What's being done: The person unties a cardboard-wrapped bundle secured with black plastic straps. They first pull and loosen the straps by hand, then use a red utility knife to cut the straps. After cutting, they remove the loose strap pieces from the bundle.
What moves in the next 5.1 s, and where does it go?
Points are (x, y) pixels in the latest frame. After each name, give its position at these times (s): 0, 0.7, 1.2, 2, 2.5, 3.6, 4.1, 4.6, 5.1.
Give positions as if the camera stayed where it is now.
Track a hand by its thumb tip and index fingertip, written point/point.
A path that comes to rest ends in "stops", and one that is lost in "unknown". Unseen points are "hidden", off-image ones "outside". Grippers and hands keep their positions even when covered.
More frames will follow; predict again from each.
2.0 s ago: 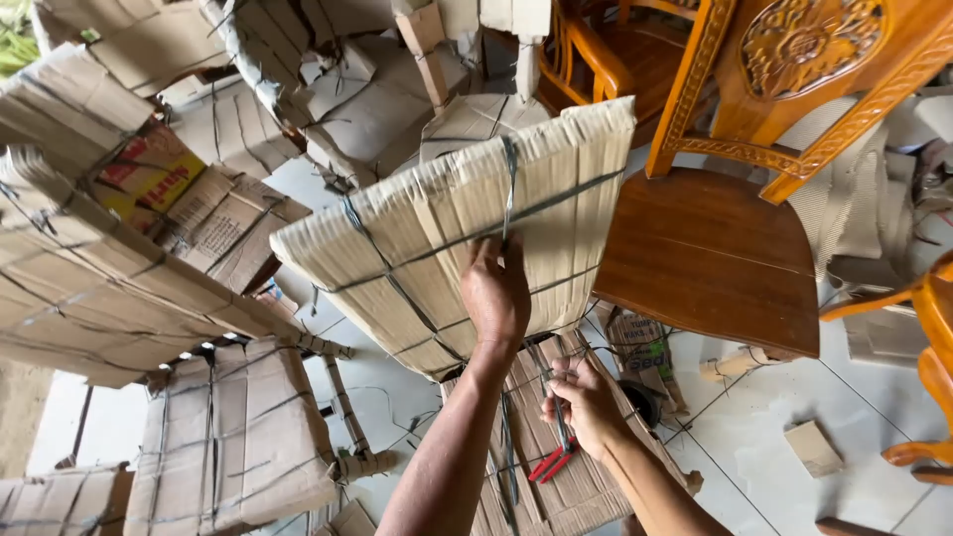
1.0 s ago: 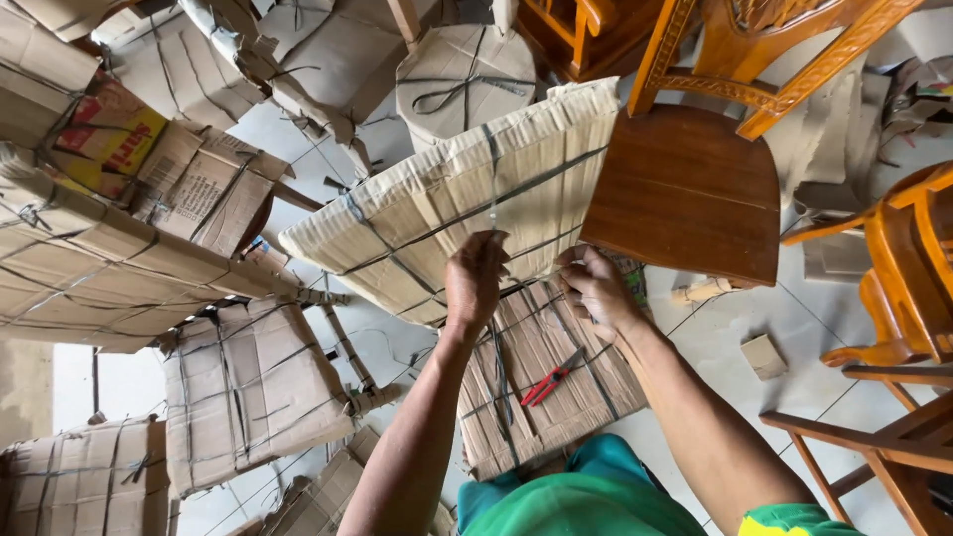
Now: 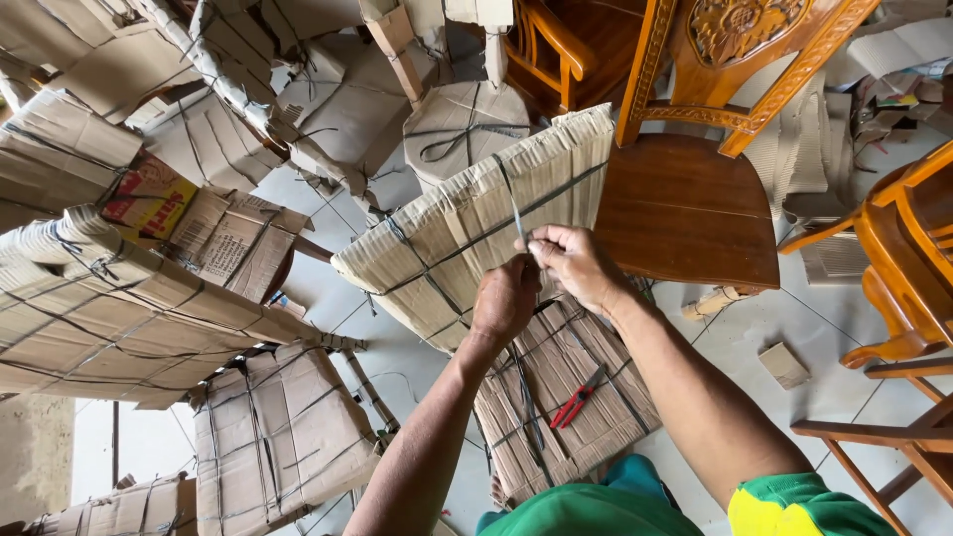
black plastic strap: (521, 235) (549, 209) (549, 212) (580, 250) (624, 323) (532, 322) stops
left hand: (537, 267)/(542, 269) (518, 177)/(522, 150) (517, 170)/(523, 152) (514, 161)/(514, 156) (514, 182)/(512, 147) (489, 197)/(502, 142) (493, 199)/(507, 140) stops
right hand: (529, 244)/(516, 242) (558, 209)/(546, 208) (560, 205)/(545, 203) (600, 242)/(604, 224) (678, 372)/(678, 361) (553, 302)/(551, 303) (541, 304)/(543, 307) (550, 308)/(545, 310) (551, 314)/(548, 308)

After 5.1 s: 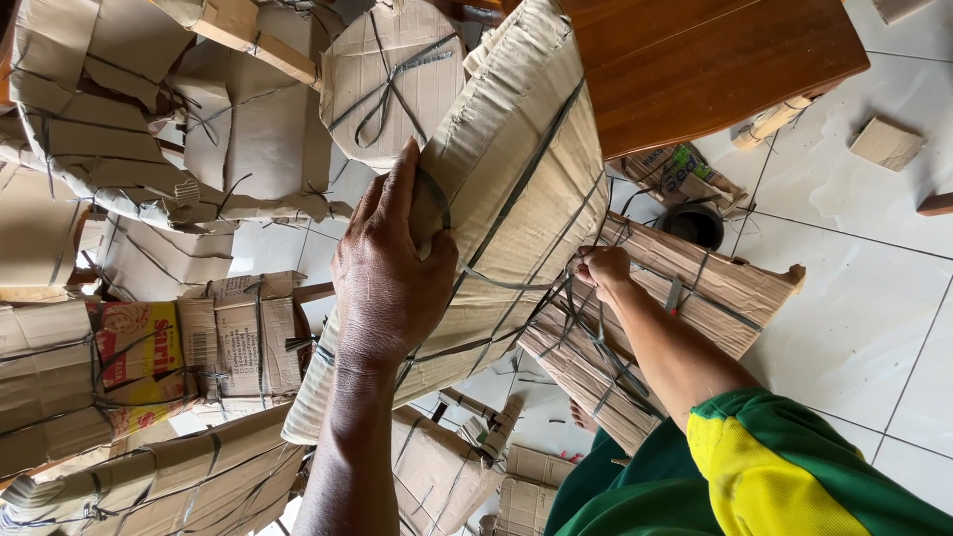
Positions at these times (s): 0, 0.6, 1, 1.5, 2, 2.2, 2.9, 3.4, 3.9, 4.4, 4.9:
black plastic strap: (566, 280) (566, 279) (589, 266) (656, 258) (659, 265) (656, 241) (571, 240) (572, 263) (565, 260) (556, 254) (558, 244)
left hand: (441, 246)/(412, 145) (439, 245)/(410, 146) (436, 242)/(408, 140) (431, 247)/(404, 143) (429, 248)/(405, 143) (428, 248)/(405, 143) (423, 254)/(397, 145) (423, 252)/(398, 146) (430, 257)/(403, 147) stops
right hand: (589, 255)/(582, 248) (595, 255)/(590, 249) (664, 239)/(679, 220) (810, 176)/(801, 151) (780, 243)/(784, 268) (728, 228)/(717, 247) (589, 206)/(581, 206) (573, 231)/(575, 230) (562, 231)/(566, 231) (549, 227)/(553, 239) (566, 227)/(572, 223)

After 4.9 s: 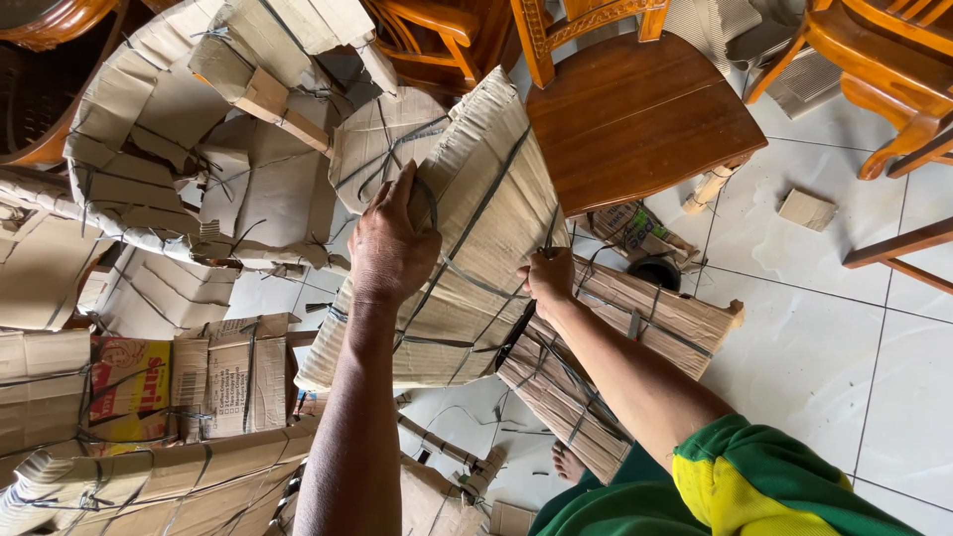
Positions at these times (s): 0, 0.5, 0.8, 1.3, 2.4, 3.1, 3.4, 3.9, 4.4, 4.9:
black plastic strap: (529, 268) (532, 268) (533, 264) (538, 272) (532, 276) (476, 207) (475, 205) (485, 201) (497, 230) (487, 235)
left hand: (424, 242)/(412, 163) (425, 242)/(411, 163) (425, 242)/(411, 164) (424, 243)/(410, 164) (416, 243)/(407, 162) (416, 240)/(407, 163) (411, 243)/(404, 165) (409, 244)/(403, 164) (424, 220)/(405, 162) (430, 202)/(412, 165)
right hand: (535, 253)/(540, 251) (535, 259)/(542, 252) (532, 259)/(532, 252) (549, 281)/(551, 281) (555, 274)/(536, 259) (471, 217)/(482, 212) (464, 207)/(475, 216) (481, 209)/(483, 203) (510, 232)/(506, 233) (511, 230)/(501, 247)

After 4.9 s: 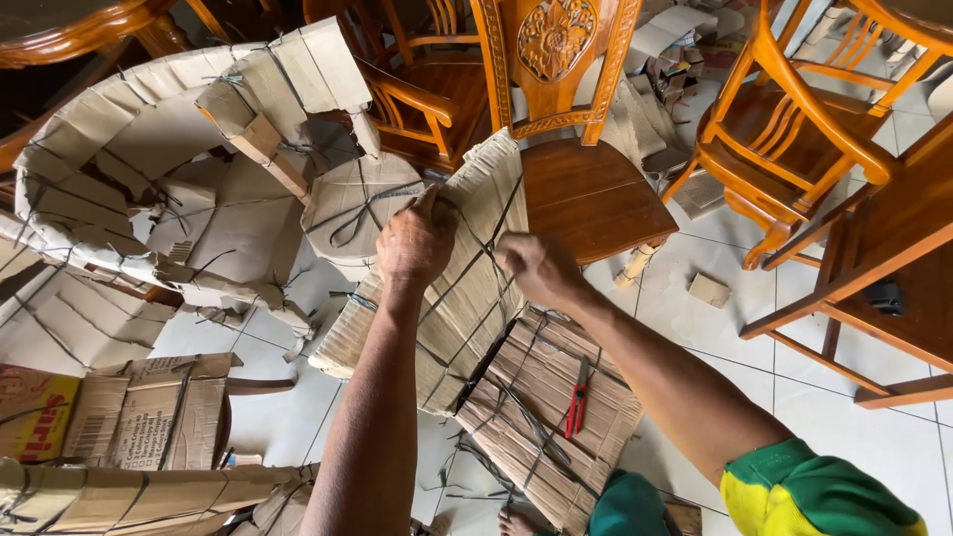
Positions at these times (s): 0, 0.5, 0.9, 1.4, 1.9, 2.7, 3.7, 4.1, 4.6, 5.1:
black plastic strap: (490, 255) (489, 274) (485, 249) (480, 239) (491, 228) (450, 172) (491, 223) (514, 237) (531, 276) (485, 239)
left hand: (457, 215)/(440, 189) (456, 213)/(439, 187) (454, 207)/(455, 186) (446, 199)/(446, 199) (480, 203)/(486, 201) (358, 137)/(364, 145) (489, 231)/(489, 239) (486, 231)/(470, 244) (479, 222)/(480, 227) (487, 227)/(476, 237)
right hand: (510, 252)/(500, 266) (516, 295)/(510, 302) (500, 235)/(502, 248) (503, 227)/(505, 237) (496, 218)/(492, 225) (491, 222)/(495, 224) (493, 216)/(501, 216) (540, 257)/(540, 261) (594, 338)/(589, 325) (484, 252)/(502, 223)

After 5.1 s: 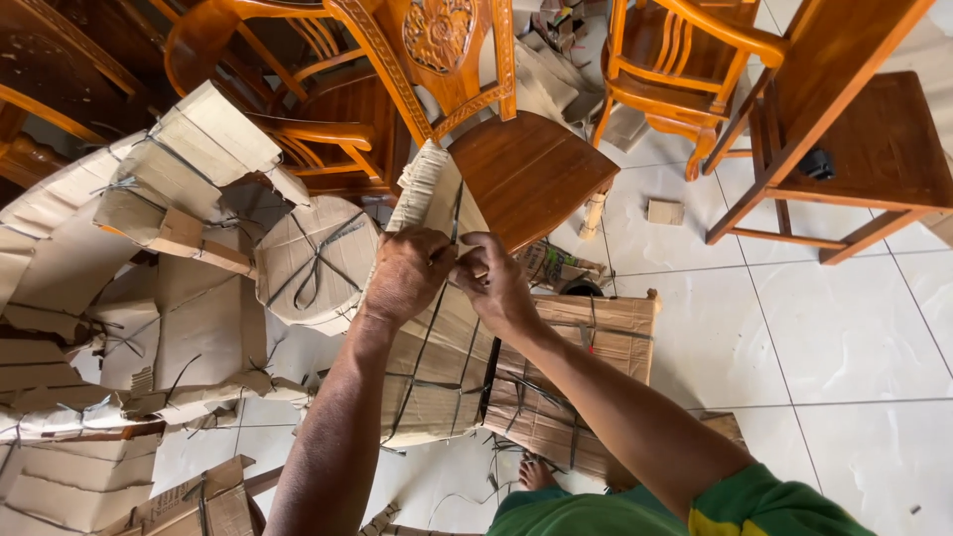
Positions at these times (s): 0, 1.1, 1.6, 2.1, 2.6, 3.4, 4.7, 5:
black plastic strap: (456, 261) (455, 264) (438, 266) (454, 268) (455, 268) (437, 277) (478, 292) (495, 286)
left hand: (453, 249)/(446, 262) (452, 247)/(451, 243) (417, 268)/(441, 260) (446, 266)/(449, 263) (445, 259)/(439, 271) (398, 247)/(393, 255) (467, 265)/(457, 260) (467, 268)/(467, 268)
right hand: (459, 273)/(467, 240) (452, 266)/(455, 263) (463, 272)/(460, 277) (459, 258)/(458, 268) (458, 250)/(459, 264) (451, 266)/(449, 281) (497, 301)/(497, 310) (519, 289)/(521, 301)

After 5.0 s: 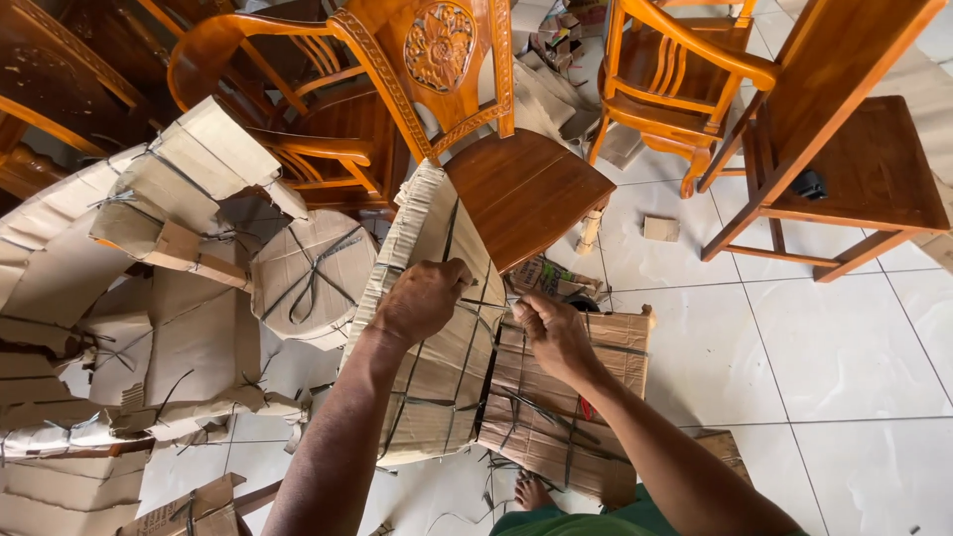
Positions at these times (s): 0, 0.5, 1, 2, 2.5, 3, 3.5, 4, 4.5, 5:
black plastic strap: (491, 304) (478, 258) (479, 256) (462, 302) (466, 307) (441, 312) (435, 282) (405, 242) (489, 314) (563, 405)
left hand: (464, 286)/(463, 286) (467, 283)/(462, 289) (456, 272)/(454, 284) (435, 278)/(451, 276) (446, 270)/(454, 265) (420, 264)/(431, 252) (401, 257)/(414, 248) (396, 245)/(389, 226) (406, 266)/(412, 241) (451, 305)/(454, 286)
right hand: (515, 308)/(518, 319) (505, 234)/(503, 235) (465, 289)/(457, 281) (460, 344)/(459, 356) (445, 274)/(430, 264) (452, 282)/(455, 294) (450, 314)/(445, 312) (457, 310)/(447, 307) (528, 367)/(530, 374) (574, 393)/(571, 399)

